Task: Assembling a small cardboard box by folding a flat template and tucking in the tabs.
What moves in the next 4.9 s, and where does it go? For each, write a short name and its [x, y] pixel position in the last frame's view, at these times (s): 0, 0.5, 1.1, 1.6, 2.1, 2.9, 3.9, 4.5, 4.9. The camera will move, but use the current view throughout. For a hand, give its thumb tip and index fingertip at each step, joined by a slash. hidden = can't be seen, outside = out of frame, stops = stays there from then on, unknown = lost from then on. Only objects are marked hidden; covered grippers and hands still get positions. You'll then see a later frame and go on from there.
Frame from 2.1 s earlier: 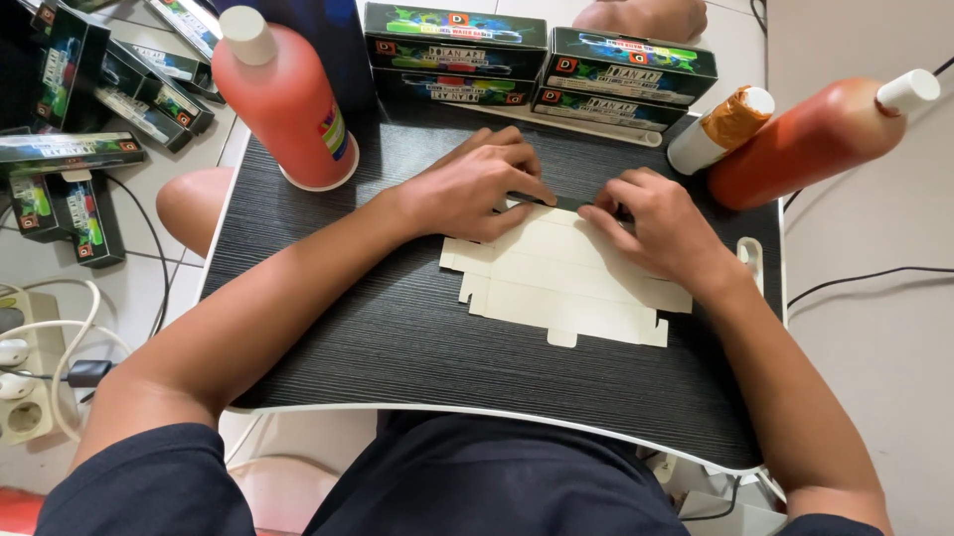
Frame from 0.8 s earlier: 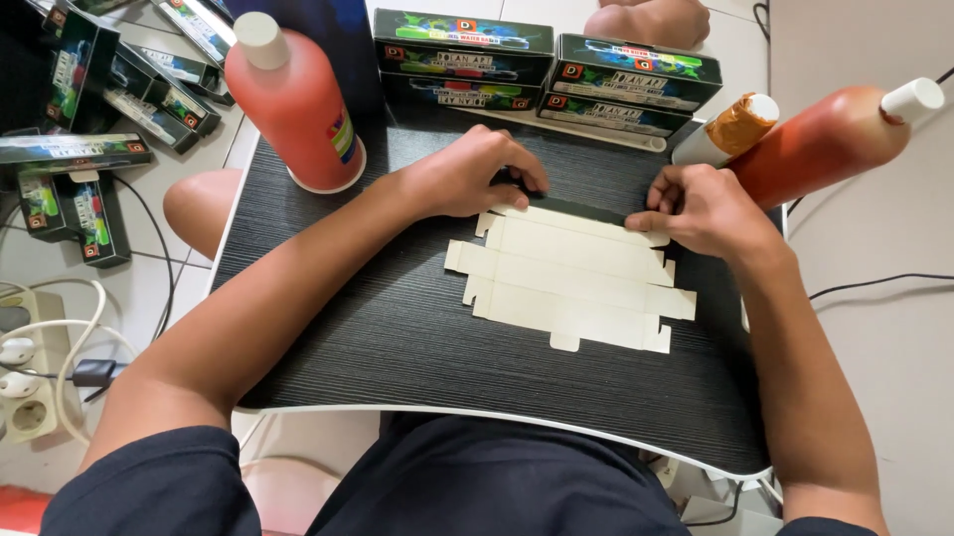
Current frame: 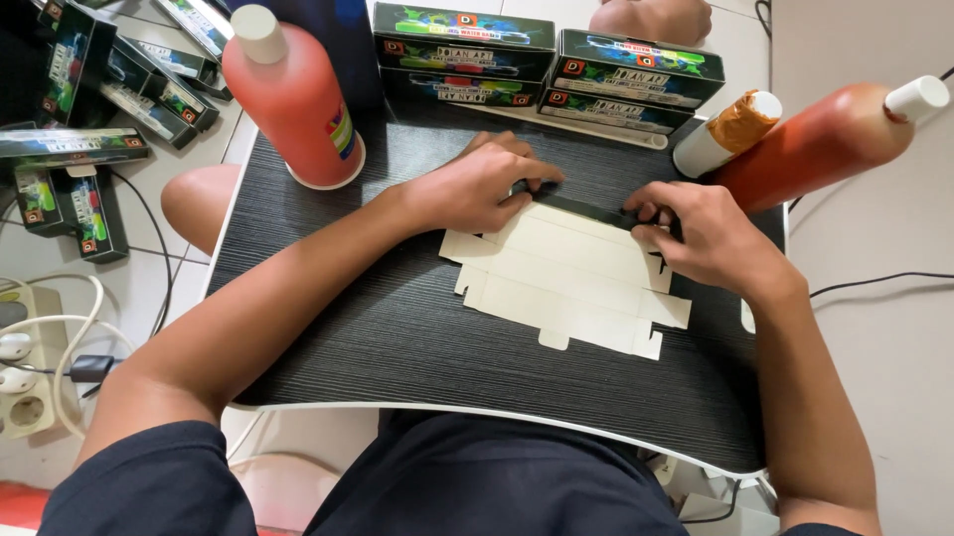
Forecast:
left hand: [516, 197]/[556, 179] [515, 196]/[542, 191] [547, 243]/[517, 233] [553, 237]/[535, 222] [532, 237]/[542, 223] [478, 226]/[527, 224] [490, 218]/[514, 225] [491, 217]/[518, 227] [490, 225]/[509, 231]
right hand: [643, 237]/[633, 211] [652, 228]/[640, 216] [626, 265]/[629, 259] [591, 254]/[628, 252] [634, 261]/[658, 243] [652, 276]/[653, 242] [655, 245]/[634, 221] [653, 249]/[644, 242] [651, 264]/[647, 248]

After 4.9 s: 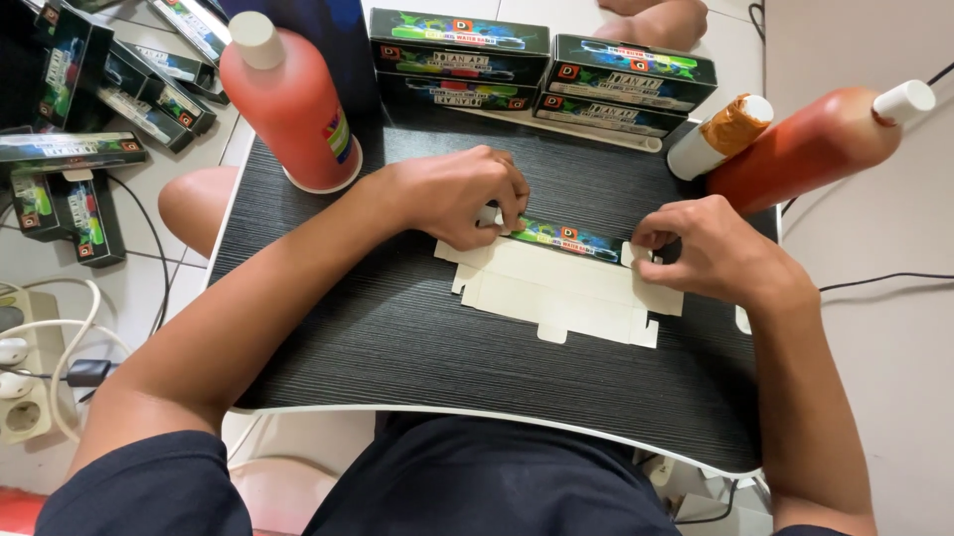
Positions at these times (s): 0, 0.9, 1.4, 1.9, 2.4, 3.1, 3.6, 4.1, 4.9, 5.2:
cardboard box template, cream inside with printed black outside: [559, 274] [561, 272] [561, 271] [562, 266] [564, 265] [559, 266] [551, 262] [551, 260] [562, 255] [562, 254]
left hand: [489, 228]/[508, 234] [511, 198]/[519, 188] [520, 213]/[525, 200] [520, 176]/[530, 176] [544, 224]/[543, 196] [537, 239]/[549, 195] [517, 210]/[553, 188] [529, 202]/[536, 189] [530, 219]/[515, 214] [548, 222]/[520, 213]
right hand: [649, 267]/[645, 251] [640, 229]/[660, 220] [620, 238]/[628, 221] [629, 209]/[626, 200] [606, 235]/[620, 206] [615, 238]/[622, 213] [629, 233]/[631, 221] [631, 234]/[641, 225] [624, 242]/[643, 234] [577, 230]/[622, 229]

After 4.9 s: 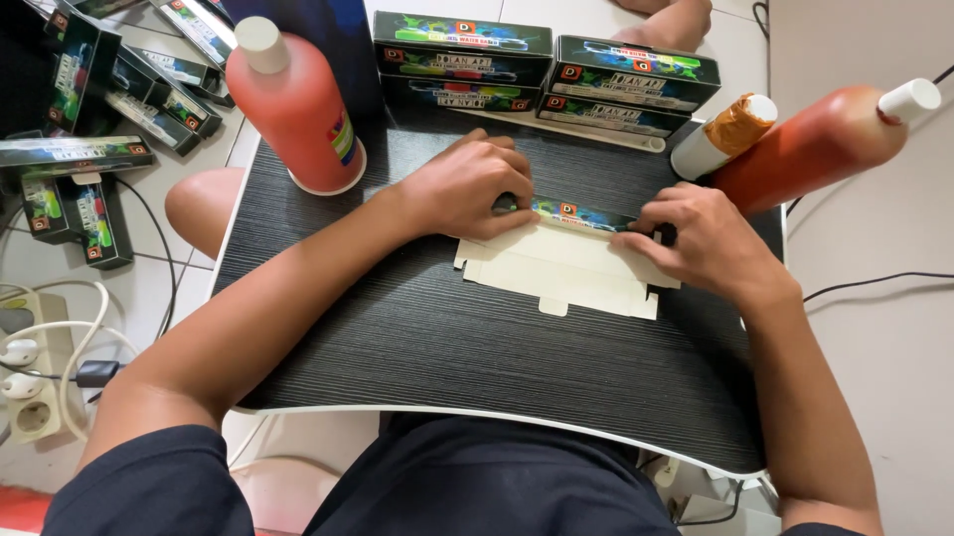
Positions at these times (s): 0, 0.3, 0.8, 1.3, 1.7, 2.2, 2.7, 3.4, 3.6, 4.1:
left hand: [530, 217]/[515, 213] [548, 220]/[520, 211] [531, 219]/[530, 194] [503, 213]/[525, 218] [511, 217]/[516, 213] [512, 171]/[513, 178] [513, 176]/[529, 177] [478, 187]/[518, 190] [476, 190]/[514, 187] [507, 203]/[524, 180]
right hand: [624, 240]/[643, 232] [578, 229]/[623, 227] [590, 230]/[635, 219] [610, 243]/[611, 230] [612, 239]/[614, 229] [630, 201]/[622, 191] [611, 199]/[613, 195] [650, 222]/[631, 208] [627, 233]/[628, 201] [620, 234]/[633, 210]

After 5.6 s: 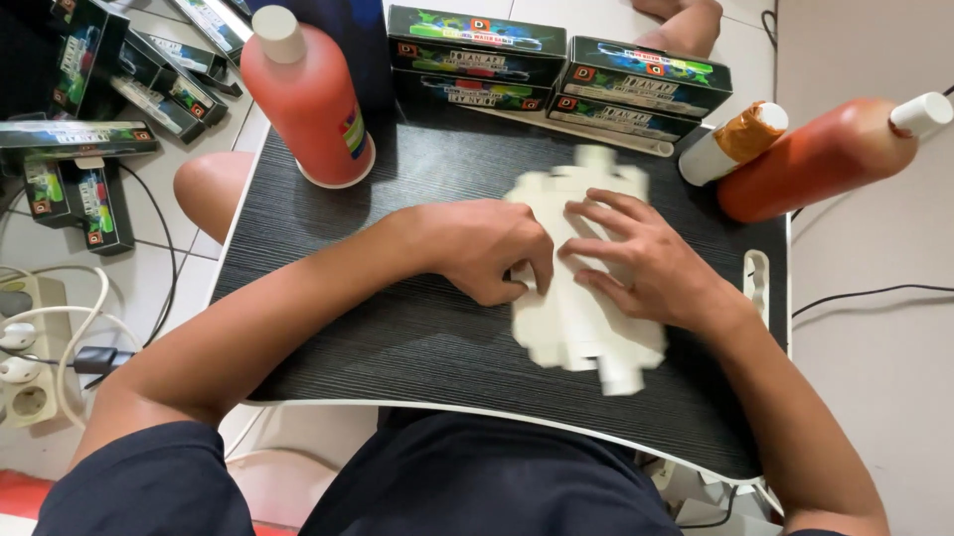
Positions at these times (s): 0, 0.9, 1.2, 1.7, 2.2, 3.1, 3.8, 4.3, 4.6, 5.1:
cardboard box template, cream inside with printed black outside: [584, 271] [568, 268] [569, 259] [562, 260] [561, 258] [564, 257] [564, 255] [571, 241] [568, 252] [565, 253]
left hand: [510, 287]/[531, 292] [544, 261]/[573, 181] [538, 246]/[581, 161] [512, 217]/[540, 207] [483, 193]/[525, 208] [503, 192]/[512, 198] [502, 217]/[515, 195] [523, 165]/[525, 165] [518, 170]/[528, 157] [526, 179]/[547, 187]
right hand: [574, 275]/[557, 244] [592, 261]/[616, 188] [605, 244]/[620, 201] [637, 259]/[611, 231] [661, 265]/[631, 233] [652, 254]/[634, 237] [632, 273]/[633, 242] [664, 216]/[655, 196] [641, 213]/[633, 194] [589, 215]/[592, 171]

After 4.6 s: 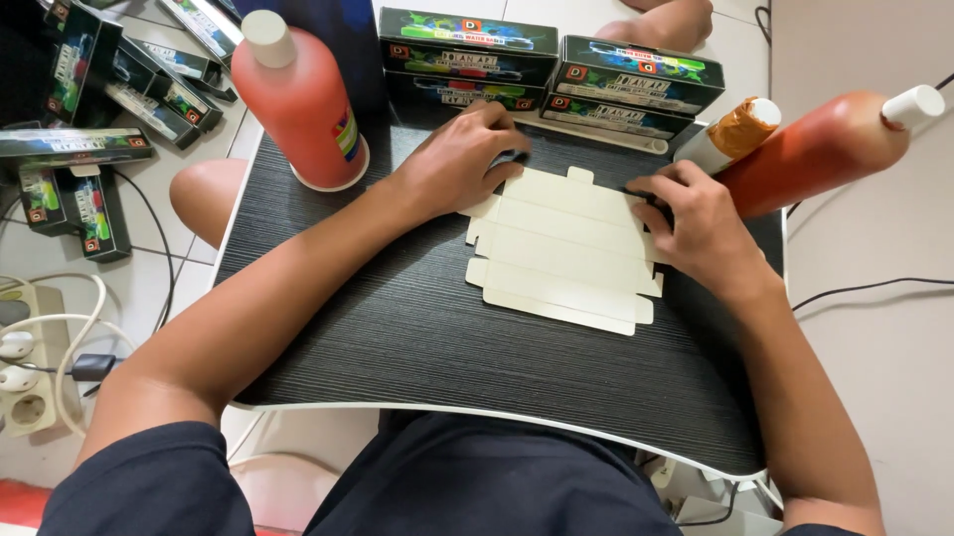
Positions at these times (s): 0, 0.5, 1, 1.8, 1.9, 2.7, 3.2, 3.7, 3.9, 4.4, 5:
left hand: [516, 167]/[525, 154] [523, 176]/[545, 184] [534, 208]/[562, 166] [531, 208]/[559, 187] [531, 207]/[558, 185] [531, 210]/[574, 166] [531, 211]/[535, 185] [508, 177]/[512, 168] [507, 184]/[515, 155] [497, 188]/[529, 134] [496, 170]/[491, 130]
right hand: [639, 209]/[631, 190] [587, 211]/[590, 168] [591, 214]/[589, 180] [590, 204]/[591, 190] [589, 205]/[590, 188] [597, 221]/[619, 197] [610, 239]/[653, 227] [623, 232]/[661, 216] [624, 228]/[666, 207] [619, 225]/[660, 196] [612, 225]/[677, 197]

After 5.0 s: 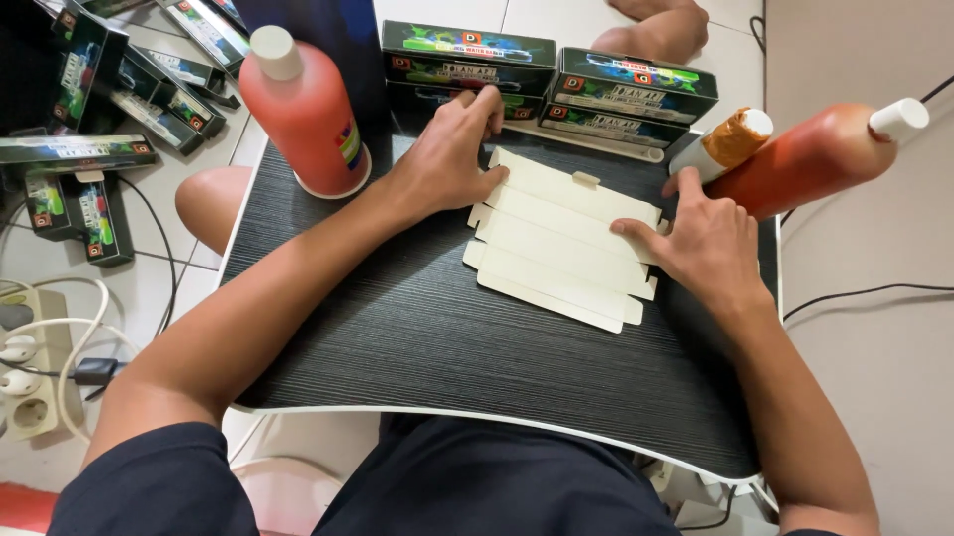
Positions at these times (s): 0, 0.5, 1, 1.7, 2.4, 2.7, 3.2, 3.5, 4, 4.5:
left hand: [497, 170]/[492, 131] [500, 174]/[505, 168] [504, 175]/[506, 170] [535, 167]/[526, 174] [527, 203]/[529, 187] [535, 221]/[527, 187] [538, 215]/[531, 190] [531, 214]/[529, 191] [522, 212]/[536, 200] [527, 220]/[524, 208]
right hand: [612, 225]/[677, 198] [623, 224]/[635, 211] [619, 235]/[631, 216] [631, 209]/[625, 219] [618, 224]/[630, 223] [613, 226]/[619, 233] [634, 228]/[613, 226] [622, 229]/[620, 229] [617, 227]/[610, 223] [616, 238]/[611, 228]

